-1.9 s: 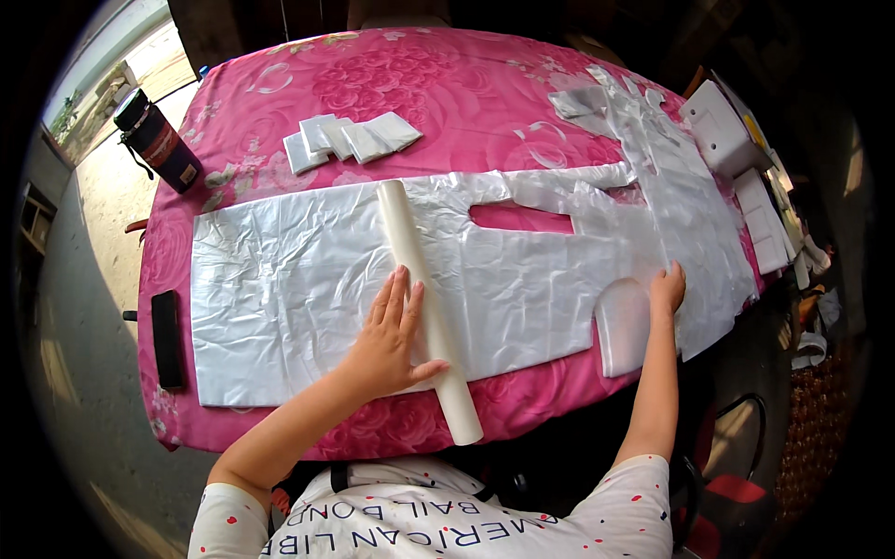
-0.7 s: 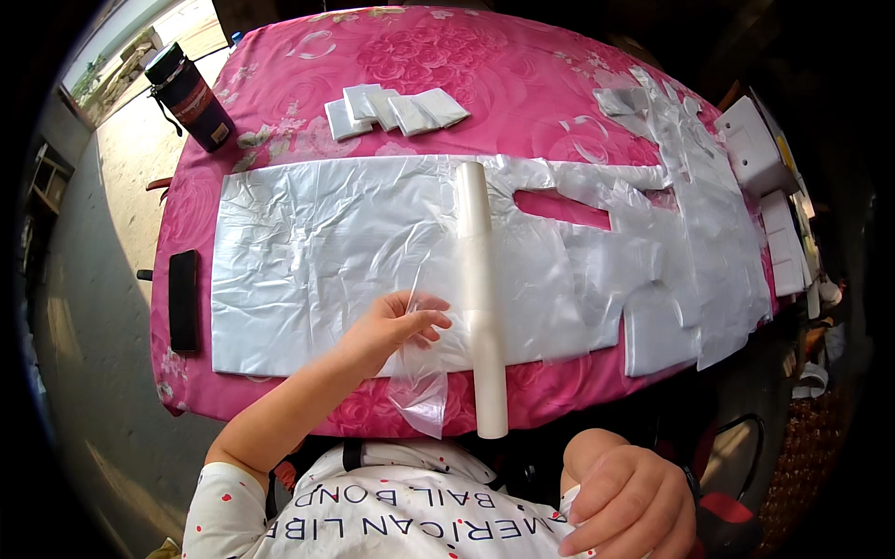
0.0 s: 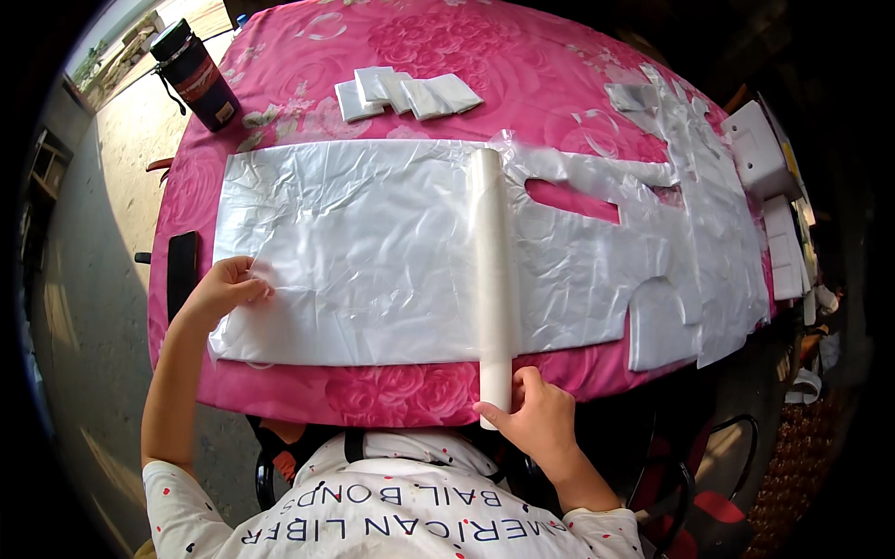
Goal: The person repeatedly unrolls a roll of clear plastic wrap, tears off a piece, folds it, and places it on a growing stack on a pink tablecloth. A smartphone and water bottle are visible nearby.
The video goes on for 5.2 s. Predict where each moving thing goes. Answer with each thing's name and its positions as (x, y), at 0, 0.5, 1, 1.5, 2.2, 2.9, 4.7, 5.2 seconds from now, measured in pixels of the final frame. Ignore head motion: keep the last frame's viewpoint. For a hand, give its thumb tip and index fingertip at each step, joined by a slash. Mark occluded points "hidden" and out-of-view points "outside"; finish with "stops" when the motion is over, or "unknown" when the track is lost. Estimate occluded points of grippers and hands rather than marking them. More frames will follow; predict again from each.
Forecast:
white plastic pipe: (492, 286) (508, 285) (510, 285) (506, 287) (505, 281) (506, 284) (255, 284) (338, 279)
translucent plastic bag: (385, 252) (382, 254) (384, 255) (387, 251) (376, 242) (363, 245) (236, 255) (318, 259)
left hand: (262, 284)/(270, 275) (240, 255)/(240, 242) (488, 304)/(490, 254) (489, 315)/(485, 261) (496, 319)/(493, 263) (451, 223)/(460, 176) (264, 411)/(245, 359) (329, 423)/(338, 395)
right hand: (480, 402)/(512, 386) (498, 398)/(519, 391) (501, 400)/(517, 391) (516, 247)/(510, 256) (367, 148)/(370, 104) (470, 312)/(467, 268) (213, 263)/(238, 215) (288, 257)/(302, 232)

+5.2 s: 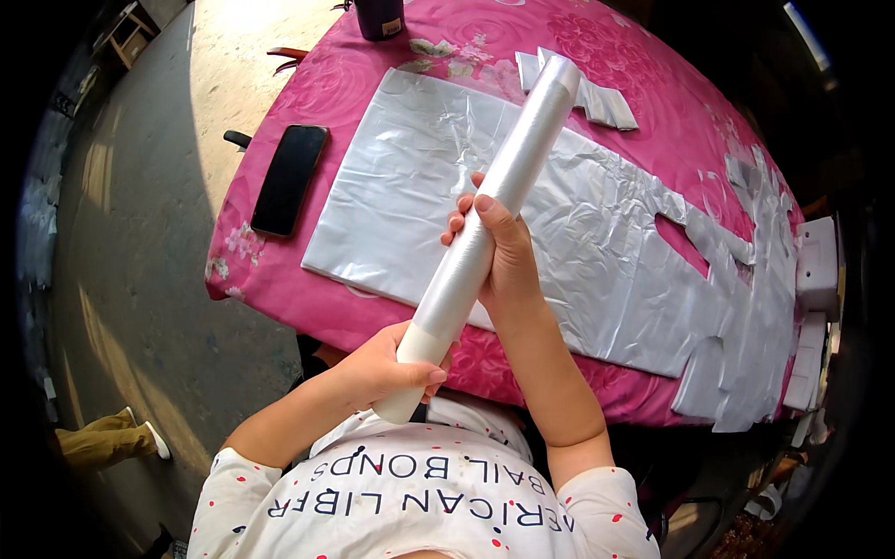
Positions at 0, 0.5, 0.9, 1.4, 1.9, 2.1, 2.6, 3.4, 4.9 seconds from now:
white plastic pipe: (482, 235) (476, 272) (433, 311) (442, 318) (437, 376) (482, 317) (517, 265) (553, 277) (551, 178)
translucent plastic bag: (496, 210) (496, 254) (464, 285) (474, 287) (573, 241) (540, 233) (540, 220) (513, 240) (507, 278)
left hand: (448, 376)/(452, 348) (430, 336)/(431, 349) (383, 367)/(390, 394) (391, 381)/(396, 387) (372, 409)/(366, 391) (440, 333)/(442, 294) (489, 372)/(523, 308) (484, 395)/(507, 330) (470, 325)/(502, 282)
right hand: (480, 196)/(477, 175) (497, 221)/(504, 205) (566, 192)/(557, 192) (556, 211)/(556, 224) (659, 185)/(652, 190) (609, 168)/(604, 175) (594, 148)/(590, 149) (591, 312)/(592, 274) (524, 311)/(519, 294)

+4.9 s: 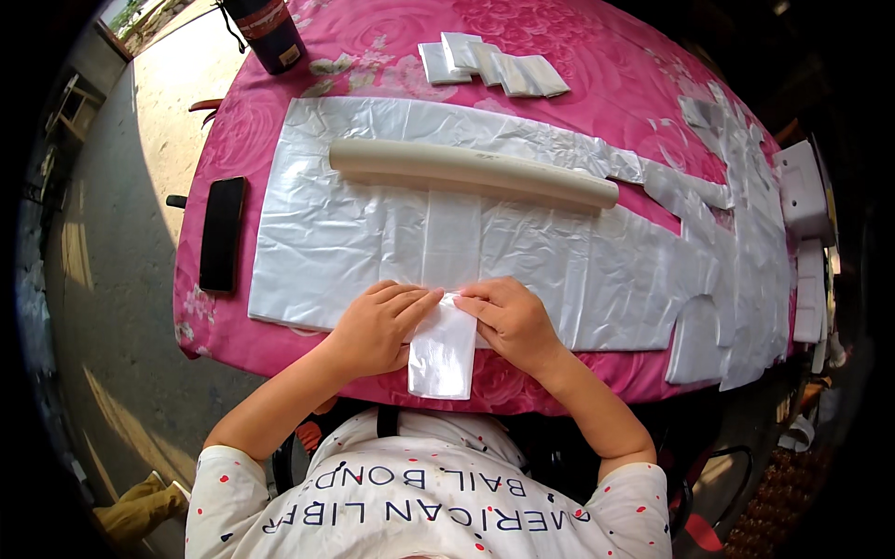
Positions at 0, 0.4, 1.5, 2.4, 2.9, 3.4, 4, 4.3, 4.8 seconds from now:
translucent plastic bag: (447, 286) (454, 244) (447, 296) (449, 269) (450, 268) (441, 265) (373, 362) (370, 370) (355, 403)
left hand: (421, 341)/(442, 292) (452, 323)/(450, 258) (418, 346)/(444, 314) (437, 294)/(446, 246) unknown
right hand: (473, 317)/(462, 301) (472, 268)/(474, 276) (471, 323)/(460, 314) (462, 261)/(477, 283) (465, 266)/(479, 287) (473, 295)/(487, 266) (335, 419)/(340, 341) (333, 422)/(334, 343) (362, 406)/(339, 384)

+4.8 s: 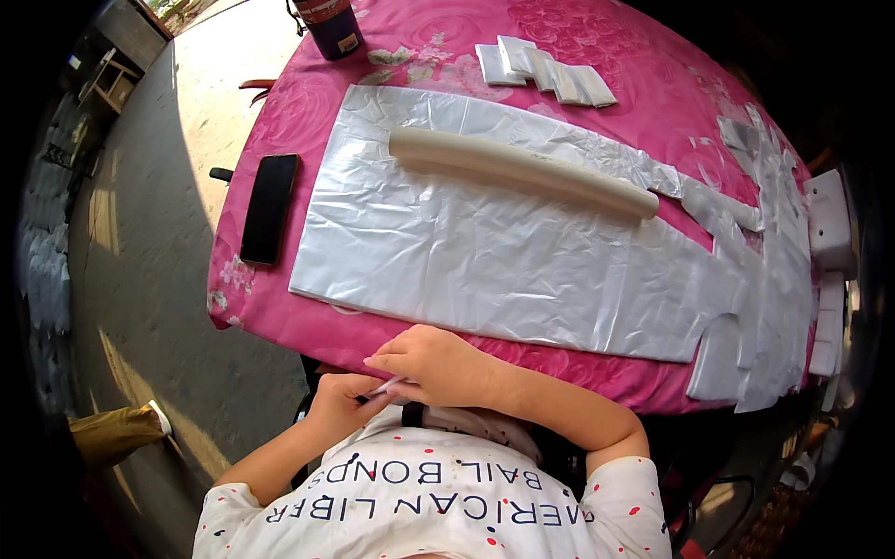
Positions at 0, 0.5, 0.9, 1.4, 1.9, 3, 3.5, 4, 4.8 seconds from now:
white plastic pipe: (527, 169) (527, 169) (527, 169) (551, 230) (602, 277) (604, 280) (617, 289) stops
translucent plastic bag: (387, 386) (605, 78) (600, 93) stops
translucent plastic bag: (510, 231) (510, 231) (510, 231) (510, 231) (506, 231) (481, 224) (474, 221) (468, 221) (480, 220)
left hand: (390, 394)/(387, 387) (419, 364)/(422, 328) (433, 351)/(438, 317) (541, 314)/(541, 229) (597, 366)/(609, 304) (419, 225)/(422, 231) (405, 175)/(414, 151) (584, 293)/(594, 247) (586, 298)/(598, 250)
right hand: (393, 390)/(372, 367) (611, 80)/(615, 74) (591, 137)/(600, 123) (591, 322)/(601, 275) (737, 321)/(744, 314) (577, 389)/(609, 378) (583, 390)/(600, 383) (592, 357)/(604, 359) (785, 226)/(782, 210)

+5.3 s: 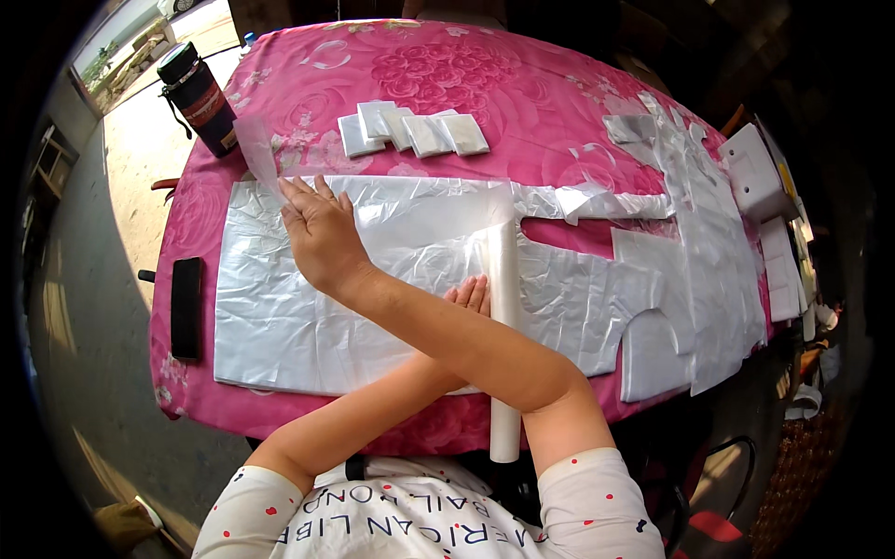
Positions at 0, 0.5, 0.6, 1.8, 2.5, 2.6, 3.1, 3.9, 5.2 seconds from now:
white plastic pipe: (505, 319) (505, 319) (505, 319) (327, 302) (245, 303) (242, 307) (301, 290) (338, 381) (334, 453)
translucent plastic bag: (378, 273) (354, 264) (353, 274) (296, 277) (254, 280) (249, 284) (314, 253) (347, 359) (493, 277)
left hand: (493, 338)/(486, 290) (459, 307)/(457, 266) (451, 278)/(450, 245) (249, 300)/(260, 285) (272, 424)/(222, 388) (275, 430)/(234, 388) (319, 443)/(329, 407) (311, 445)/(327, 449) (292, 492)/(310, 484)
right hand: (283, 210)/(284, 185) (318, 345)/(295, 289) (382, 349)/(364, 304) (306, 396)/(279, 357) (221, 293)/(211, 246) (232, 283)/(247, 224) (270, 244)/(287, 220) (416, 232)/(424, 221) (553, 197)/(553, 204)

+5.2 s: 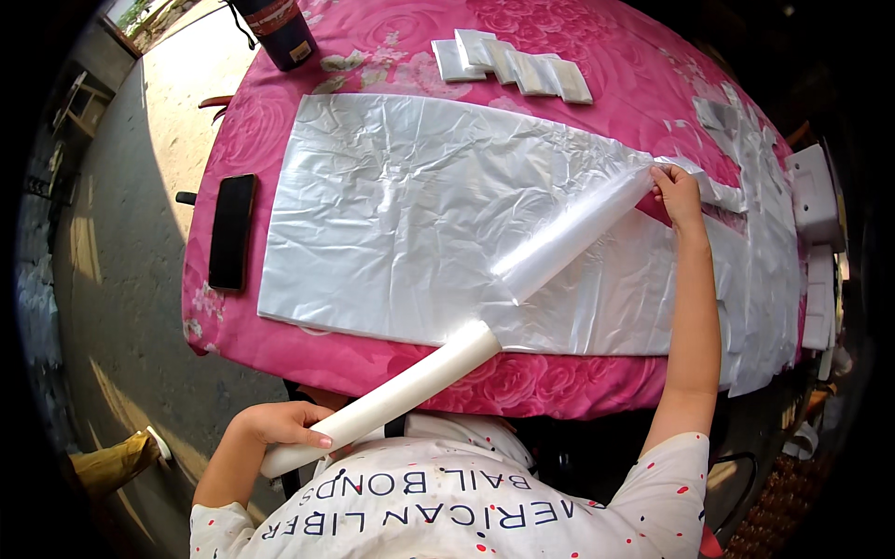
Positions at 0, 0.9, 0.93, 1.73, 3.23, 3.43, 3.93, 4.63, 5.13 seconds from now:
white plastic pipe: (385, 402) (482, 284) (480, 286) (544, 268) (511, 165) stops
translucent plastic bag: (573, 235) (508, 229) (505, 228) (488, 242) (481, 292) (484, 292) (486, 249) (489, 244) (476, 296)
left hand: (333, 445)/(351, 434) (469, 401)/(502, 332) (470, 403)/(502, 334) (474, 405)/(502, 341) (449, 345)/(480, 299) (453, 332)/(476, 293) (476, 329)/(482, 272) (460, 297)/(484, 265) (444, 347)/(479, 311)
right hand: (646, 165)/(645, 172) (559, 139)/(558, 130) (553, 149)/(552, 134) (577, 300)/(570, 261) (499, 324)/(484, 308) (506, 314)/(496, 301) (501, 279)/(508, 270) (522, 268)/(498, 248) (504, 326)/(493, 314)

